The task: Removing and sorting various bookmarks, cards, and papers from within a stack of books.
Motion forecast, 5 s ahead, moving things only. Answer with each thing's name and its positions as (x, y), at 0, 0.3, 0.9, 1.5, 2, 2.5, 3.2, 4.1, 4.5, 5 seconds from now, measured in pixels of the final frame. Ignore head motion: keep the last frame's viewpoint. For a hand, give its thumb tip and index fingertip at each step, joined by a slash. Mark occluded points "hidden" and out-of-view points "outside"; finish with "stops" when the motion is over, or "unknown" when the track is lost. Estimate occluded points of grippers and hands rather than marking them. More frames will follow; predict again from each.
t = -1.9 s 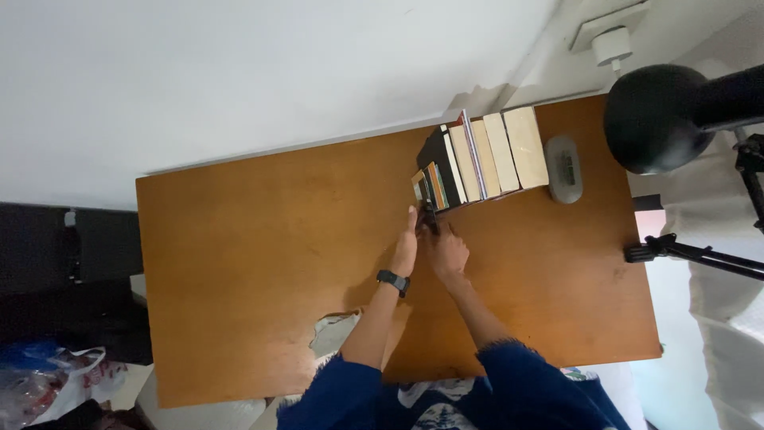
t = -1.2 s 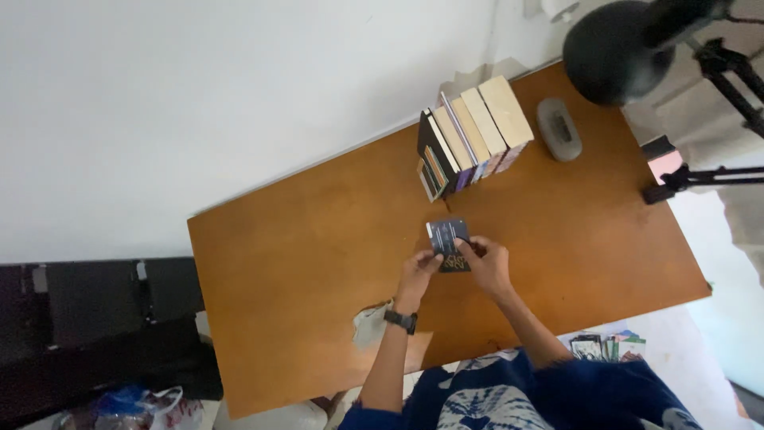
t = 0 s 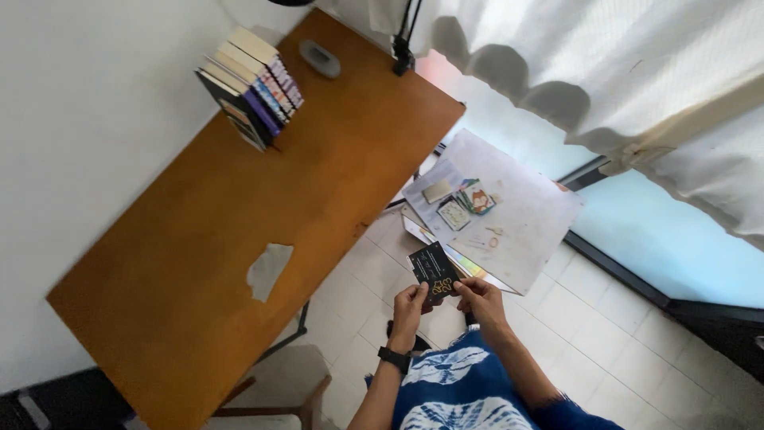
black card with gold lettering: (434, 271) (478, 217) (471, 187) (490, 196) stops
black, white and tan card: (247, 134) (247, 134) (247, 134) (247, 134) (247, 134) (247, 134) (247, 134) (270, 145) (272, 147) (298, 194)
left hand: (424, 284)/(434, 291) (435, 249)/(440, 250) (452, 226)/(457, 230) (451, 260)/(455, 261) (397, 296)/(402, 292) (319, 300)/(327, 294) (261, 193)/(271, 194) (243, 138)/(251, 142) (259, 151)/(262, 153) (283, 207)/(284, 209)
right hand: (459, 284)/(457, 284) (497, 225)/(496, 225) (485, 191)/(485, 190) (488, 220)/(484, 216) (434, 257)/(427, 251) (349, 282)/(348, 274) (296, 185)/(295, 180) (284, 156)/(291, 153) (273, 137)/(279, 137) (296, 172)/(307, 179)

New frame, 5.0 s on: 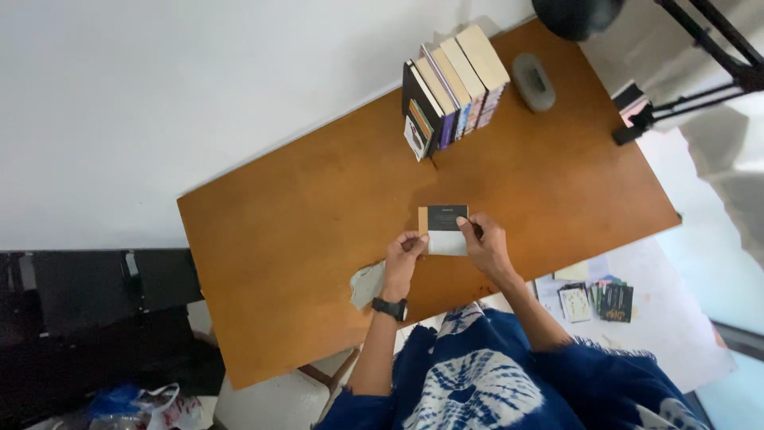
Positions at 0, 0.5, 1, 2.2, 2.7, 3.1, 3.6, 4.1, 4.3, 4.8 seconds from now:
black, white and tan card: (444, 229) (480, 325) (587, 368) (621, 299) stops
white illustrated card: (414, 137) (414, 137) (414, 137) (414, 137) (414, 137) (414, 137) (414, 137) (414, 137) (426, 139) (428, 152)
left hand: (424, 237)/(422, 237) (459, 335)/(457, 333) (551, 371)/(549, 365) (609, 361)/(607, 357) (547, 386)/(547, 379) (451, 359)/(454, 352) (423, 288)/(427, 282) (426, 162)/(424, 158) (425, 148)/(423, 146) (423, 162)/(423, 157)
right hand: (461, 219)/(466, 228) (498, 350)/(494, 354) (609, 391)/(603, 387) (627, 317)/(630, 306) (595, 374)/(586, 364) (501, 361)/(499, 349) (460, 294)/(460, 285) (455, 183)/(454, 180) (444, 176)/(450, 173) (439, 165)/(443, 168)

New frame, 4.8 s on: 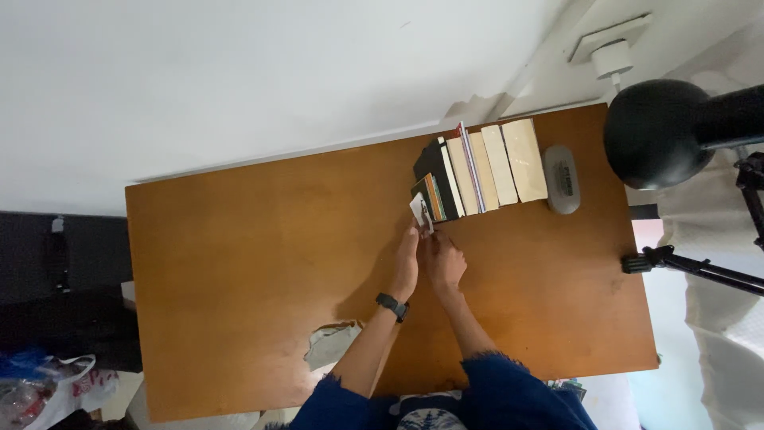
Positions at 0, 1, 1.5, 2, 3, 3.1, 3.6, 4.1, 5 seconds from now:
white illustrated card: (421, 213) (411, 372) outside outside (571, 400) stops
left hand: (412, 233)/(415, 218) (384, 401)/(392, 396) outside outside outside outside outside outside (384, 319)/(384, 298)
right hand: (429, 235)/(433, 236) (425, 415)/(426, 410) outside outside (583, 410)/(587, 403) (581, 418)/(586, 410) outside outside (424, 354)/(426, 339)

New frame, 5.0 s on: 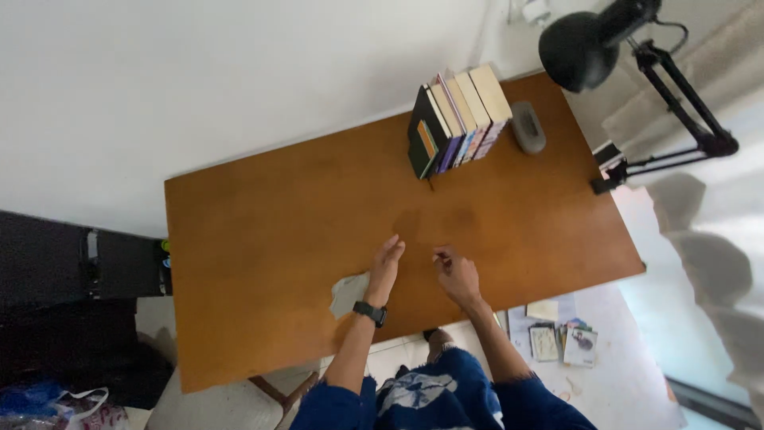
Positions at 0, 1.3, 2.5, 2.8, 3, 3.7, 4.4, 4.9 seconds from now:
dark green booklet: (419, 156) (409, 159) (408, 237) (440, 303) (457, 347) (565, 403) (579, 319) (598, 360)
left hand: (401, 246)/(397, 237) (420, 161)/(413, 174) (397, 234)/(389, 219) (424, 309)/(422, 315) (447, 354)/(446, 362) (557, 413)/(551, 407) (563, 387)/(559, 382) (560, 415)/(556, 407)
right hand: (437, 260)/(436, 250) (422, 193)/(421, 191) (421, 229)/(428, 232) (459, 302)/(462, 311) (472, 378)/(470, 373) outside/(582, 423) (594, 337)/(594, 329) (584, 382)/(580, 376)

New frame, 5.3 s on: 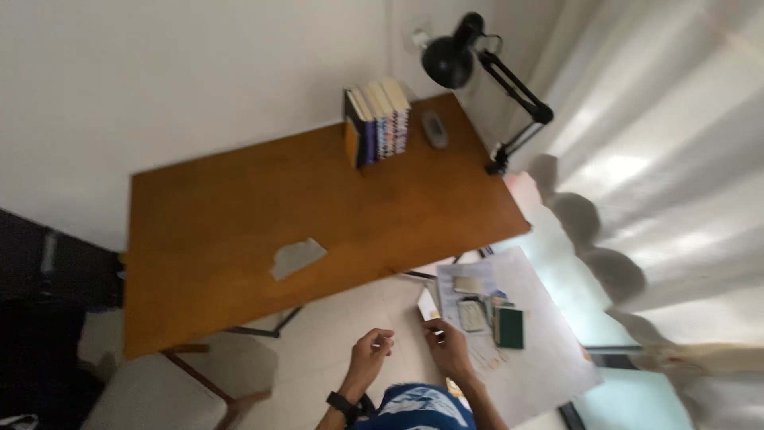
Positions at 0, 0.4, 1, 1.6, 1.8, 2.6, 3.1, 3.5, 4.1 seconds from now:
orange notebook: (352, 143) (352, 143) (352, 143) (340, 140) (341, 141) (350, 163) (346, 203) (372, 288) (450, 337)
left hand: (390, 340)/(392, 336) (324, 308)/(328, 307) (327, 205)/(332, 206) (337, 139)/(339, 151) (337, 140)/(341, 151) (336, 166)/(331, 167) (330, 206)/(332, 215) (351, 297)/(356, 297) (425, 347)/(426, 339)
right hand: (427, 331)/(425, 325) (358, 305)/(359, 299) (354, 211)/(354, 207) (349, 159)/(358, 158) (346, 156)/(352, 157) (351, 161)/(358, 165) (355, 199)/(360, 201) (375, 315)/(380, 311) (463, 369)/(464, 364)

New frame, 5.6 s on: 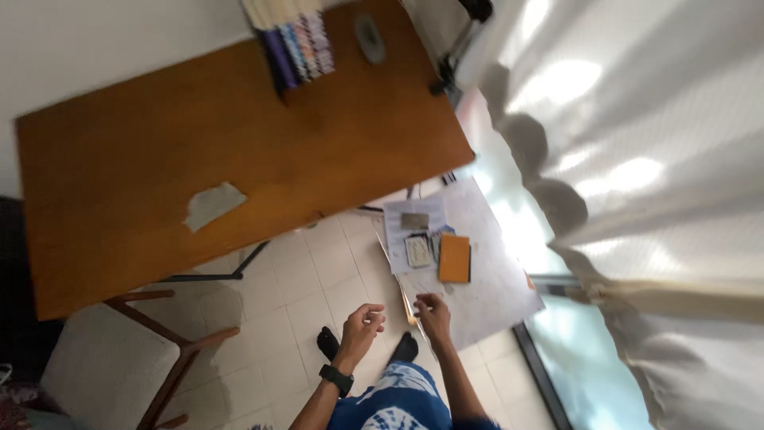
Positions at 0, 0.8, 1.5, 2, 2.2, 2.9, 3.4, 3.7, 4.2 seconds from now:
green Eid Mubarak envelope: (255, 74) (255, 74) (255, 74) (255, 74) (263, 71) (271, 87) (256, 147) (258, 217) (321, 305)
left hand: (381, 314)/(383, 308) (220, 268)/(229, 261) (238, 142)/(249, 138) (242, 68)/(256, 84) (241, 65)/(255, 81) (258, 98)/(261, 96) (243, 161)/(253, 165) (246, 226)/(253, 230) (308, 311)/(312, 314)
right hand: (420, 299)/(418, 295) (238, 267)/(243, 261) (268, 149)/(268, 145) (281, 102)/(282, 92) (275, 98)/(283, 93) (271, 91)/(281, 90) (252, 139)/(260, 147) (270, 238)/(278, 241) (337, 338)/(341, 336)

